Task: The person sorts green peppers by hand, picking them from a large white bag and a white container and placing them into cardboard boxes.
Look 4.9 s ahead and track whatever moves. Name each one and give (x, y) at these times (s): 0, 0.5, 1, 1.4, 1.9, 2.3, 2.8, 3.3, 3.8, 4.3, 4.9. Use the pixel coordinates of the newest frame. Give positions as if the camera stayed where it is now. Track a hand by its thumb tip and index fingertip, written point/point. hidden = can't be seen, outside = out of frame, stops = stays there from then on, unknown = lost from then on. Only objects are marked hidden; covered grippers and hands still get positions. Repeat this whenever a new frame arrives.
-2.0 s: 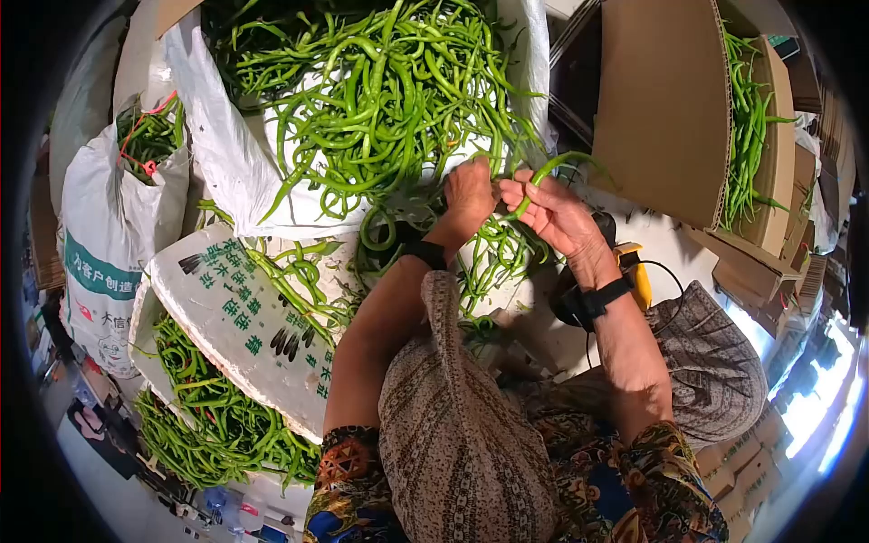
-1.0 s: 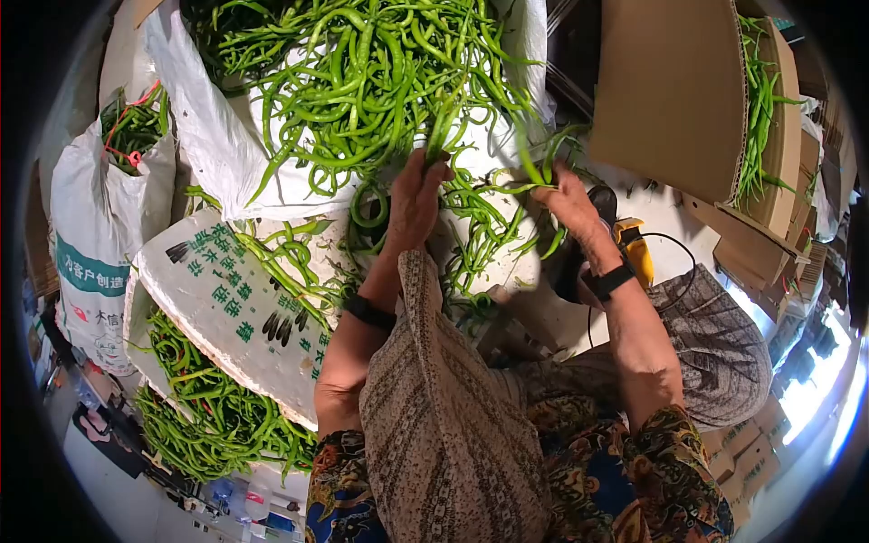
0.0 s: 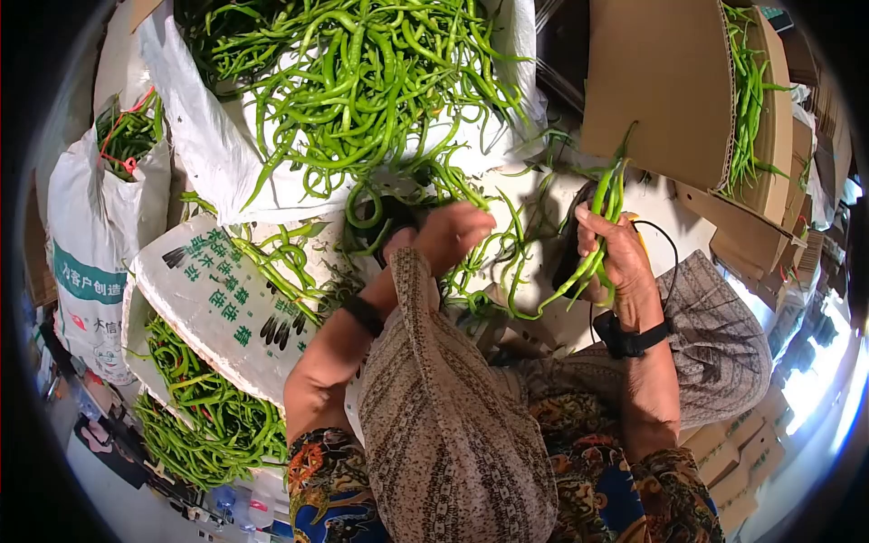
bunch of green peppers: (602, 224) (564, 225) (534, 264) (529, 244) (509, 220) (503, 202) (517, 194) (528, 162) (567, 159) (516, 134) (498, 145)
long green pepper: hidden hidden hidden hidden hidden hidden (362, 134) (296, 144) (367, 129) hidden hidden
left hand: (484, 233)/(487, 223) (501, 231)/(511, 204) (392, 254)/(398, 249) (354, 251)/(347, 235) (412, 220)/(406, 227) (442, 207)/(428, 189) (378, 169)/(371, 160) (293, 176)/(337, 145) (398, 170)/(407, 147) (475, 173)/(459, 113) (470, 172)/(481, 123)
right hand: (581, 218)/(578, 217) (549, 206)/(538, 208) (513, 269)/(510, 264) (511, 250)/(505, 250) (488, 235)/(483, 222) (501, 198)/(502, 183) (504, 195)/(509, 172) (516, 162)/(523, 129) (547, 174)/(546, 114) (471, 172)/(495, 96) (486, 145)/(482, 104)

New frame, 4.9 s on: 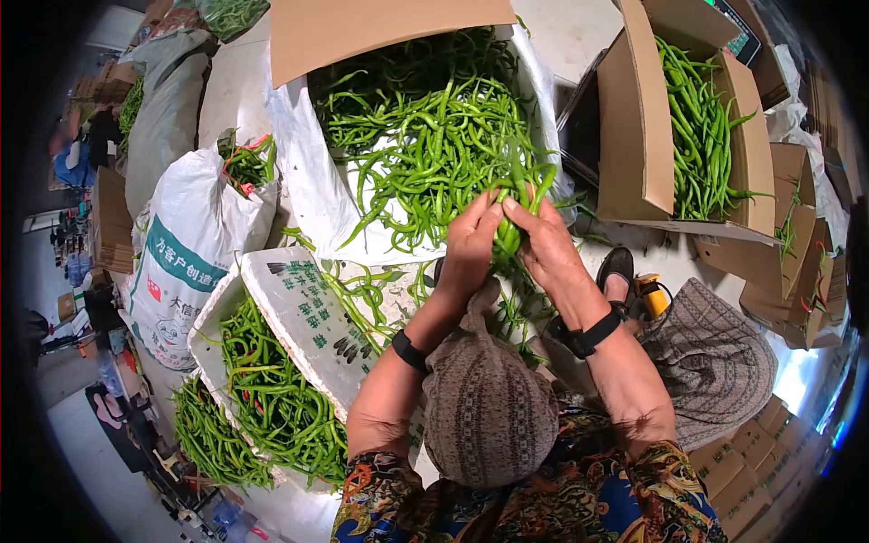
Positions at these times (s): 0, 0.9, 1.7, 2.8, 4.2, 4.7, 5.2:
bunch of green peppers: (516, 204) (516, 202) (544, 209) (679, 325) (650, 309) (649, 286) (623, 303)
left hand: (500, 218)/(506, 191) (497, 213)/(496, 204) (270, 365)/(261, 351) (612, 378)/(632, 362) (579, 325)/(579, 289) (573, 317)/(572, 284) (588, 320)/(579, 286)
right hand: (509, 203)/(509, 182) (521, 193)/(512, 164) (585, 170)/(559, 146) (689, 324)/(674, 294) (659, 304)/(631, 276) (627, 302)/(608, 284) (607, 313)/(587, 302)

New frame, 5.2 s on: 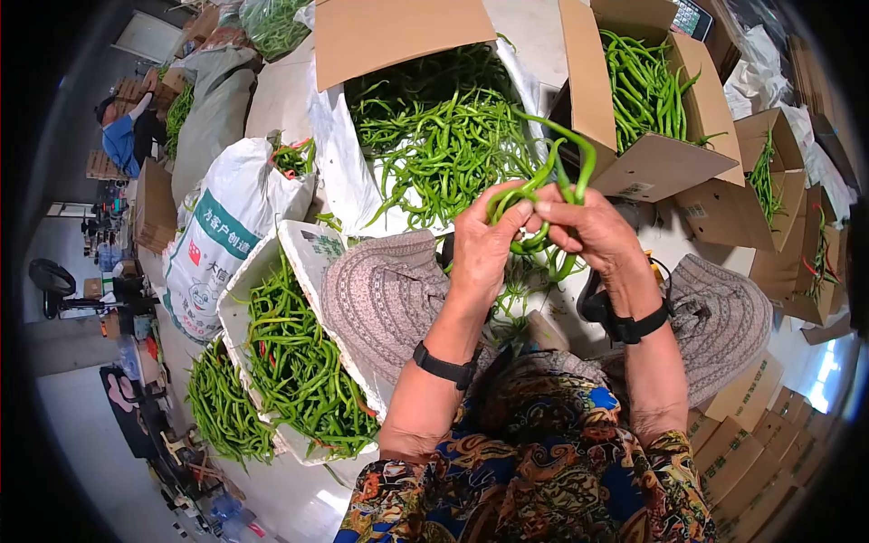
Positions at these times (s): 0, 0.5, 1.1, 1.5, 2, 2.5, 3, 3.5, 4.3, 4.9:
bunch of green peppers: (559, 197) (563, 192) (435, 171) (586, 138) (542, 177) (478, 203) (500, 209) (540, 202) (672, 132) (650, 96)
left hand: (526, 205)/(522, 187) (508, 205)/(507, 189) (467, 205)/(463, 188) (457, 212)/(451, 195) (554, 239)/(532, 198) (479, 205)/(481, 181) (501, 206)/(507, 184) (549, 242)/(516, 171) (320, 295)/(330, 250) (424, 216)/(426, 211)
right hand: (545, 202)/(531, 201) (538, 192)/(537, 193) (388, 181)/(389, 173) (567, 101)/(539, 100) (520, 138)/(511, 141) (540, 233)/(534, 218) (540, 268)/(542, 223) (533, 221)/(522, 198) (682, 124)/(661, 95) (667, 116)/(671, 88)

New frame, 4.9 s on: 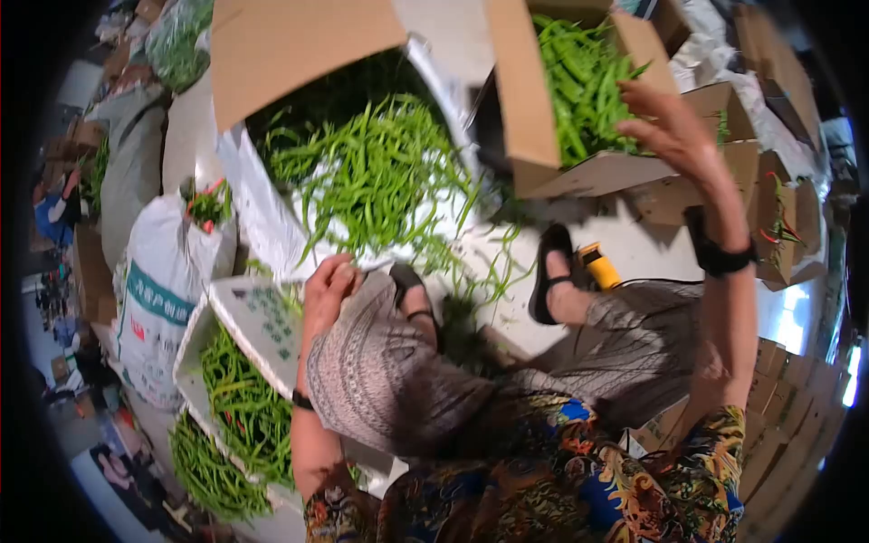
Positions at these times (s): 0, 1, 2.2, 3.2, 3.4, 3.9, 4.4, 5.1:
bunch of green peppers: hidden (471, 197) (457, 238) (487, 225) (475, 224) (442, 218) (442, 219) (447, 229)
left hand: (350, 269)/(352, 260) (419, 234)/(419, 230) (408, 264)/(408, 257) (415, 253)/(423, 245) (404, 248)/(413, 237) (427, 251)/(427, 238) (362, 193)/(341, 170) (399, 234)/(371, 223)
right hand: (621, 123)/(622, 85) (459, 201)/(465, 212) (455, 254)/(457, 251) (481, 222)/(485, 221) (470, 215)/(470, 215) (429, 224)/(430, 222) (434, 224)/(433, 224) (439, 236)/(436, 233)

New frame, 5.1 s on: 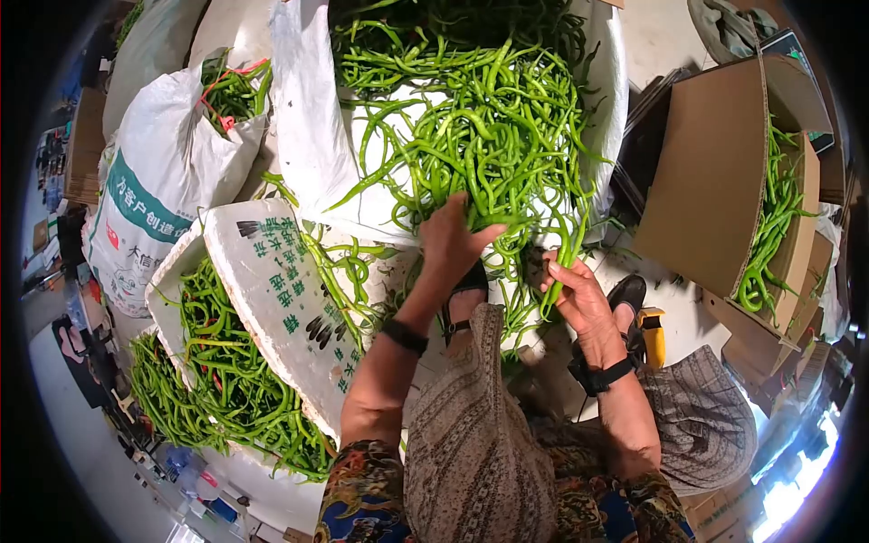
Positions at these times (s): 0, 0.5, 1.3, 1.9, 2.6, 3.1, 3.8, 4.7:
bunch of green peppers: (563, 261) (568, 264) (558, 228) (578, 260) (573, 267) (582, 284) (598, 273) (575, 245)
long green pepper: hidden (468, 201) (525, 226) (259, 340) hidden hidden hidden hidden
left hand: (493, 229)/(460, 198) (487, 225)/(481, 204) (525, 254)/(528, 224) (213, 349)/(216, 307) (497, 203)/(490, 221) (468, 202)/(469, 194) (508, 265)/(506, 257) (528, 240)/(521, 238)
right hand: (553, 265)/(546, 256) (552, 261)/(549, 252) (539, 234)/(538, 231) (586, 238)/(575, 236) (560, 272)/(551, 262) (579, 281)/(571, 273) (589, 282)/(584, 261) (557, 259)/(559, 256)

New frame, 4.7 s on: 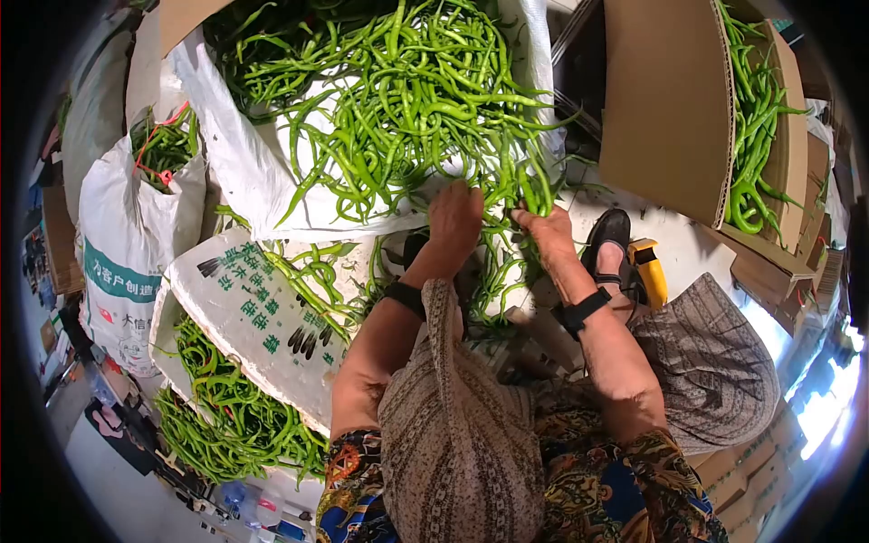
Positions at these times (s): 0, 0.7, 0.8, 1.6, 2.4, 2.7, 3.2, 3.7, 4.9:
bunch of green peppers: (532, 193) (542, 219) (555, 215) (544, 192) (723, 318) (767, 425) (643, 508) (642, 518) (633, 418)
left hand: (479, 200)/(471, 199) (422, 209)/(433, 192) (422, 210)/(433, 191) (526, 246)/(547, 196) outside outside/(594, 525) (668, 483)/(681, 414) (637, 542)/(717, 449) (670, 408)/(680, 347)
right hand: (515, 212)/(518, 208) (527, 224)/(521, 210) (538, 226)/(530, 204) (491, 275)/(501, 172) (738, 349)/(721, 237) (676, 506)/(711, 440) (636, 524)/(690, 523) (786, 430)/(787, 389) (696, 496)/(754, 423)

